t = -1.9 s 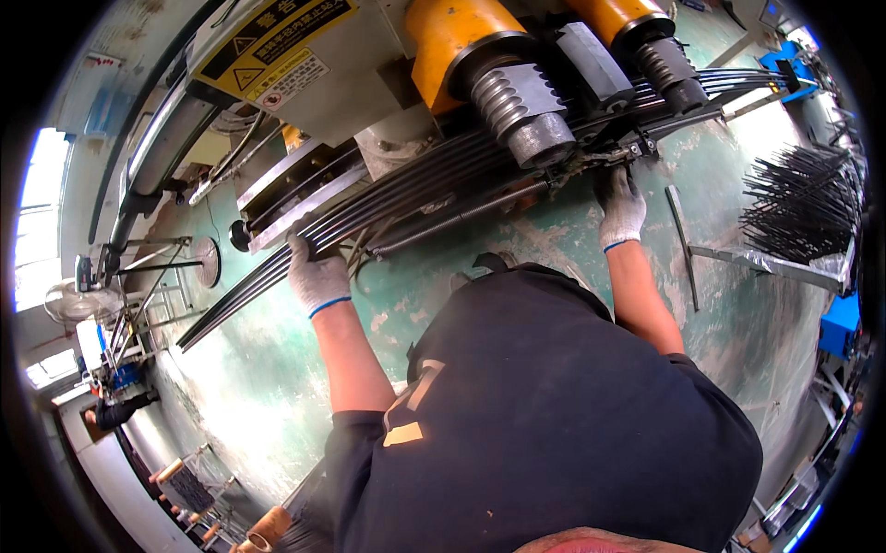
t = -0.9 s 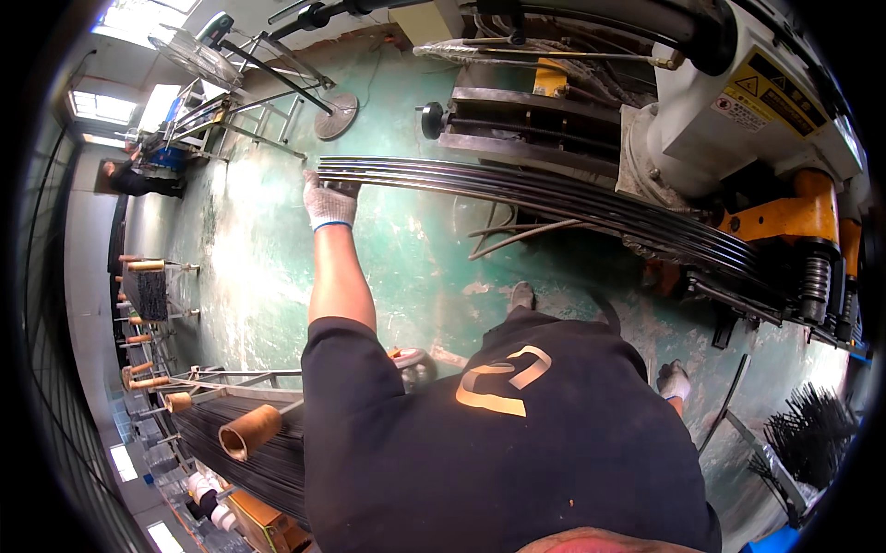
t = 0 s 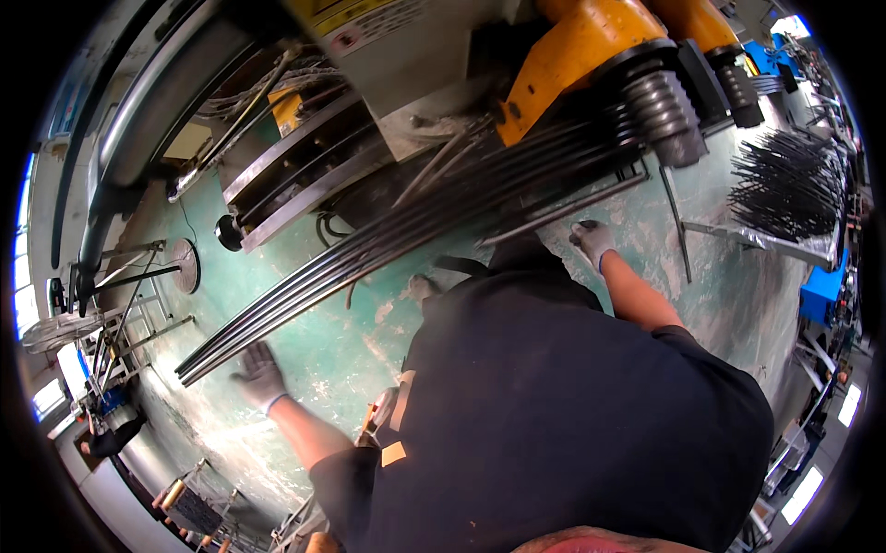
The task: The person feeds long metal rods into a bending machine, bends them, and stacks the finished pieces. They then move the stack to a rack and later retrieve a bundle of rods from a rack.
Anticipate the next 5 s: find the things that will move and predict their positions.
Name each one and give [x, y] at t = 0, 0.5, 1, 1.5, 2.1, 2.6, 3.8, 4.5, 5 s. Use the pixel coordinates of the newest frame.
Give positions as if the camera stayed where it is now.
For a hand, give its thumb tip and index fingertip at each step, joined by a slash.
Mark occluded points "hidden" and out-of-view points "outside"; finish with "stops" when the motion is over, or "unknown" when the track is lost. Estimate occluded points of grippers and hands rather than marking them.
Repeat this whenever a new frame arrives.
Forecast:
bundle of black metal rods: [609, 142] [609, 142] [609, 142] [609, 142] [710, 138] [741, 151] [714, 149] [729, 154] [723, 150]
left hand: [230, 374]/[242, 353] [382, 285]/[397, 274] [422, 295]/[425, 286] [324, 285]/[339, 253] [75, 329]/[102, 240] unknown
right hand: [573, 224]/[573, 229] [601, 192]/[601, 195] [613, 264]/[611, 271] [691, 138]/[681, 131] [674, 84]/[662, 75] [687, 81]/[681, 69] [684, 84]/[681, 69] [684, 81]/[675, 74] [672, 89]/[664, 82]

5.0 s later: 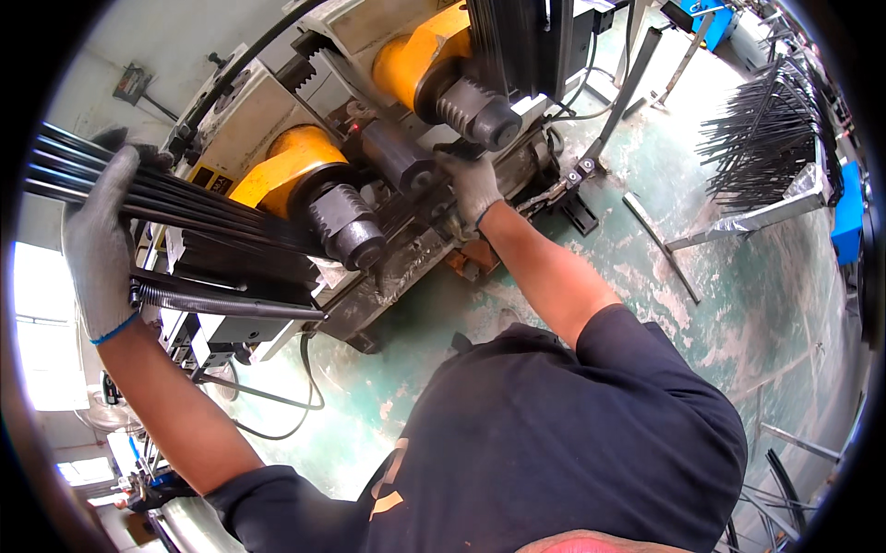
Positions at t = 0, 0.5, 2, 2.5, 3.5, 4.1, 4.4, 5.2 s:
bundle of black metal rods: [401, 214] [399, 227] [747, 208] [784, 145] [800, 147] hidden hidden hidden
left hand: [124, 154]/[134, 150] [108, 203]/[122, 177] [643, 338]/[642, 331] [773, 197]/[768, 190] [643, 36]/[641, 33] [688, 63]/[684, 56] [669, 237]/[660, 237] [571, 523]/[570, 519]
right hand: [440, 155]/[438, 151] [437, 160]/[433, 159] [821, 217]/[819, 216] [821, 149]/[827, 147] [811, 132]/[821, 126] [809, 125]/[813, 115] unknown

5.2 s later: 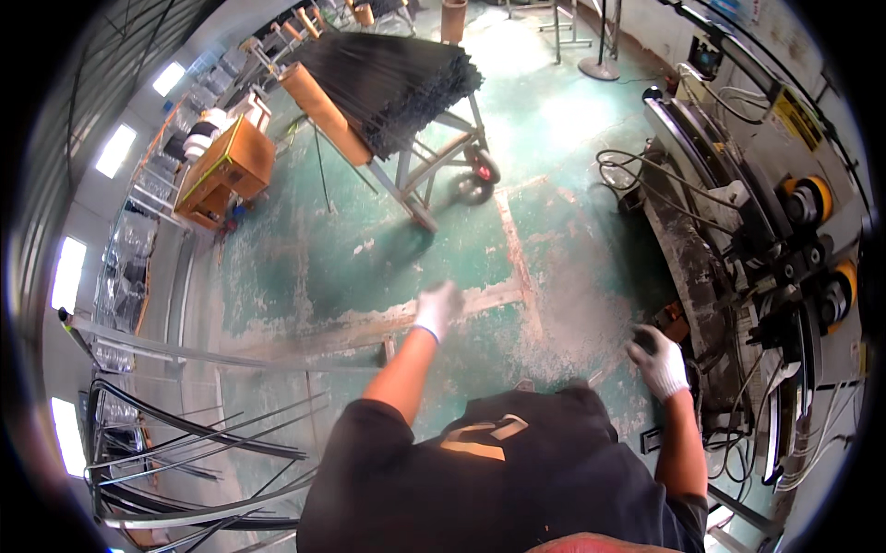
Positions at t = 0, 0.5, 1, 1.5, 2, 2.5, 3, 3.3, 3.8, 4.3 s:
few straight black metal rods: hidden hidden [385, 76] [403, 38] outside outside [393, 16] [381, 47] [382, 61] [390, 72]
left hand: [456, 284]/[458, 286] [398, 150]/[416, 156] [440, 112]/[443, 119] [470, 67]/[471, 73] [518, 34]/[515, 35] [512, 40]/[506, 42] [454, 57]/[448, 59] [421, 65]/[420, 70] [408, 88]/[402, 93] [424, 105]/[417, 109]
right hand: [637, 351]/[644, 333] [562, 207]/[564, 201] [396, 92]/[398, 107] [412, 52]/[419, 59] outside/[466, 7] [454, 5]/[454, 9] [393, 42]/[394, 47] [376, 78]/[378, 84] [390, 67]/[395, 76] [432, 76]/[436, 81]

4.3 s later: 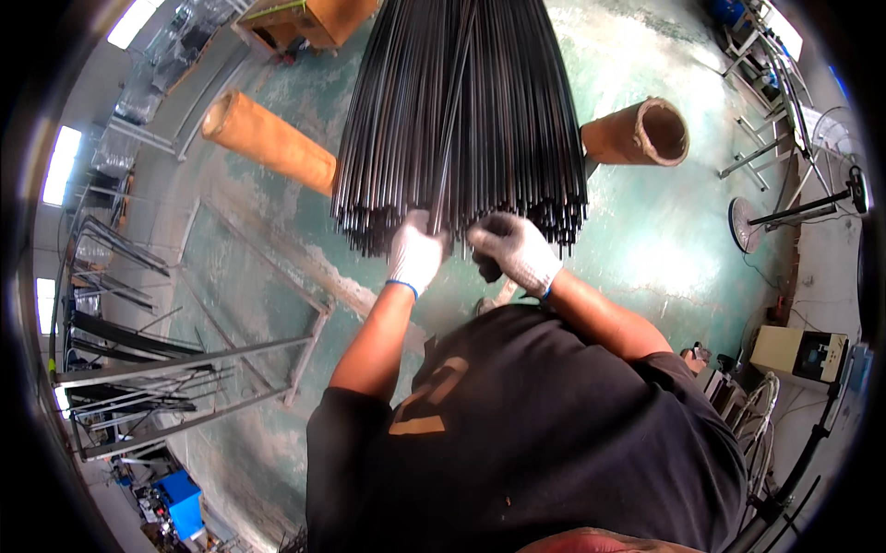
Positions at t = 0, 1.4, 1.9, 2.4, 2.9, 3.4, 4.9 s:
few straight black metal rods: [454, 118] outside outside outside outside outside outside
left hand: [446, 234]/[438, 224] [590, 306]/[579, 296] [609, 198]/[604, 195] [619, 88]/[610, 79] [623, 15]/[621, 12] outside outside
right hand: [474, 233]/[477, 240] [652, 68]/[636, 84] outside/[652, 1] outside outside outside outside

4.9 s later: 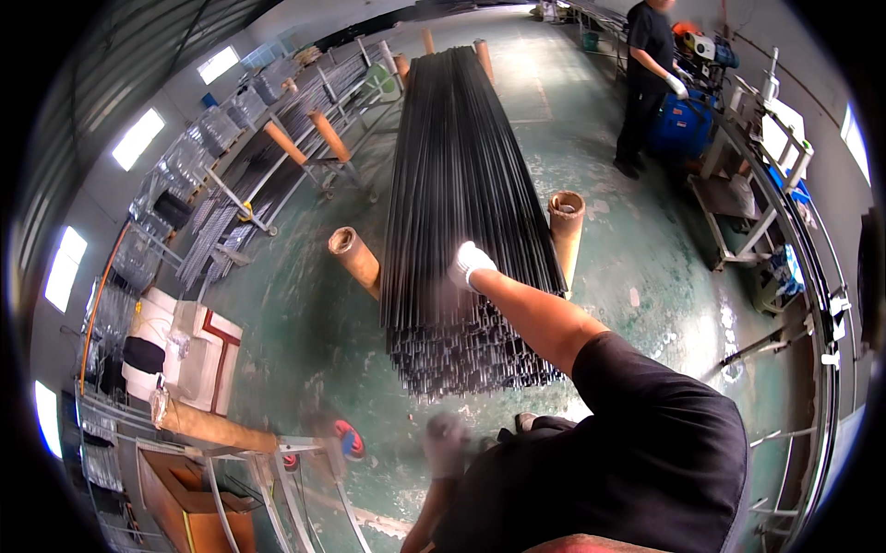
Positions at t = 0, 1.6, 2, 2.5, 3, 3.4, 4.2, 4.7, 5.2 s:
left hand: [461, 426]/[450, 413] outside unknown

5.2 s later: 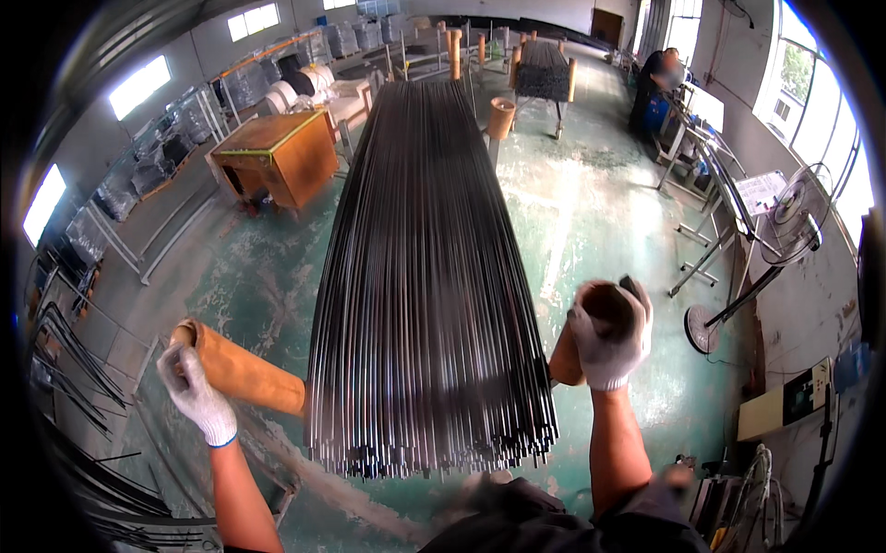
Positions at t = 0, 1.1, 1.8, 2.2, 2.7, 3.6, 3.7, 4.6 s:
wheeled cart loaded with rods: [422, 242] [437, 288] [386, 276] [403, 231] [419, 223] [405, 187] [400, 184] [392, 161]
brown cardboard tube: [584, 335] [578, 296] [489, 290] stops
left hand: [184, 351]/[181, 342] [198, 313]/[191, 315] [261, 360]/[213, 355] [263, 357]/[223, 360] [272, 326]/[234, 332] [293, 266]/[256, 270] [296, 254]/[259, 258] [320, 189]/[286, 190]
right hand: [582, 307]/[615, 289] [570, 237]/[654, 194] [581, 318]/[577, 331] [586, 323]/[582, 335] [572, 294]/[572, 304] [560, 235]/[558, 245] [558, 226]/[555, 235] [537, 171]/[536, 177]

